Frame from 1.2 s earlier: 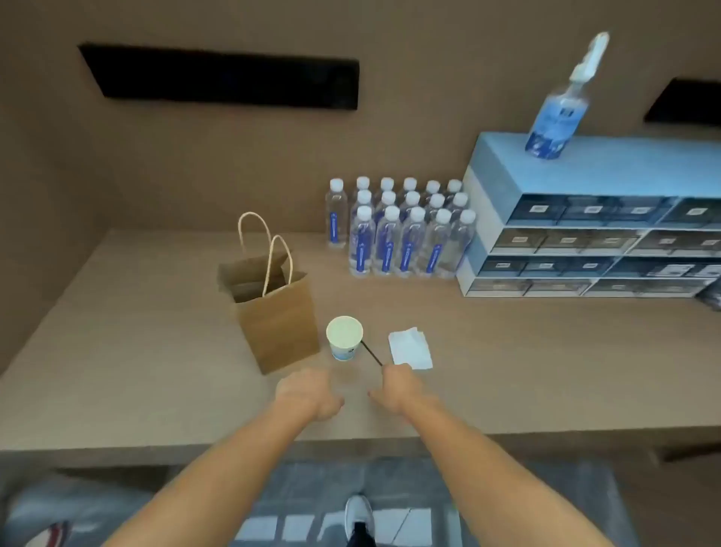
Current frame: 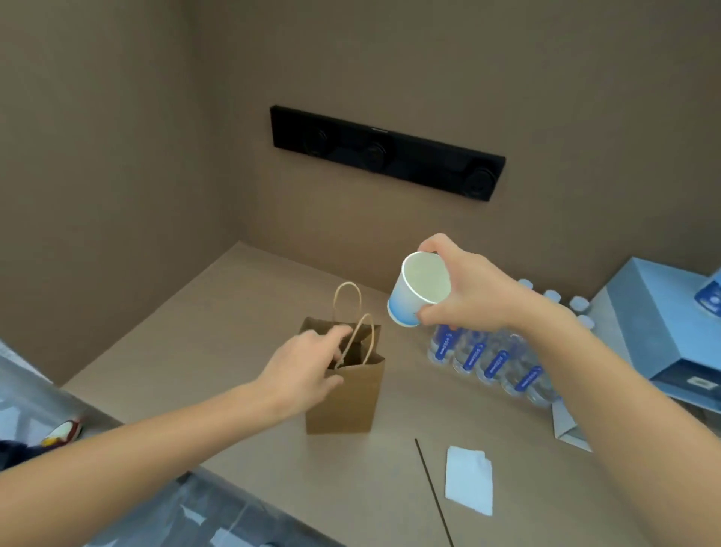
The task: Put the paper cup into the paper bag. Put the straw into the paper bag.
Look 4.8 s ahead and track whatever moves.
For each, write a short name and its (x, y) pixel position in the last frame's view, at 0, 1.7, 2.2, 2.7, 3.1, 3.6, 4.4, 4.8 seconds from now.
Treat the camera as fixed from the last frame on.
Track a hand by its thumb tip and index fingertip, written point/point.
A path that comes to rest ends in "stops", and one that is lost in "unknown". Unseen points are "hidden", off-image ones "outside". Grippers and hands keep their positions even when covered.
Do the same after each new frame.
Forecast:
blue and white paper cup: (418, 289) hidden (324, 382) stops
thin dark straw: (434, 492) (434, 492) (408, 440) (398, 477) (389, 510) (383, 442) (334, 302) hidden
left hand: (342, 377)/(351, 335) (316, 385)/(319, 393) (281, 418)/(282, 373) (280, 439)/(276, 382) stops
right hand: (423, 315)/(422, 264) (315, 347)/(320, 357) (403, 452)/(411, 455) (395, 469)/(397, 474) (411, 471)/(408, 469) (408, 404)/(409, 402) (371, 298)/(365, 296) (459, 473)/(469, 460)

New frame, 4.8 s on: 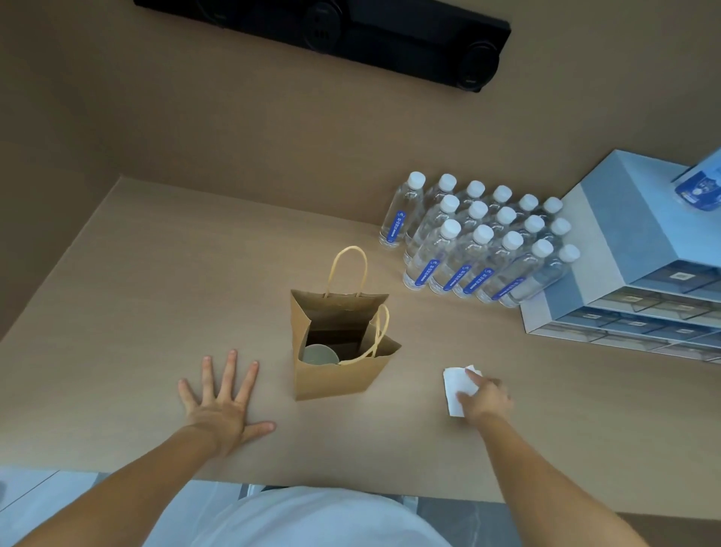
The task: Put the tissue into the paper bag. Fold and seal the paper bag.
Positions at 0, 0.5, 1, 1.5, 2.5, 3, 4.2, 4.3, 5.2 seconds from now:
white tissue: (460, 389) (414, 281) (320, 325) (326, 347) hidden hidden hidden hidden hidden
brown paper bag with handles: (338, 347) (338, 347) (338, 347) (338, 347) (343, 366) (333, 374) (332, 337) (336, 309) (325, 213)
left hand: (276, 418)/(250, 359) (277, 420)/(249, 359) (277, 420)/(249, 360) (276, 421)/(252, 360) (297, 349)/(316, 361) (334, 348)/(342, 347) (307, 307)/(314, 305) (310, 284)/(318, 283) (310, 172)/(319, 171)
right hand: (460, 393)/(464, 377) (413, 279)/(410, 257) (351, 316)/(352, 331) (381, 306)/(383, 323) (396, 366)/(367, 365) (347, 353)/(343, 352) (367, 323)/(368, 326) (370, 299)/(369, 302) (360, 190)/(353, 184)

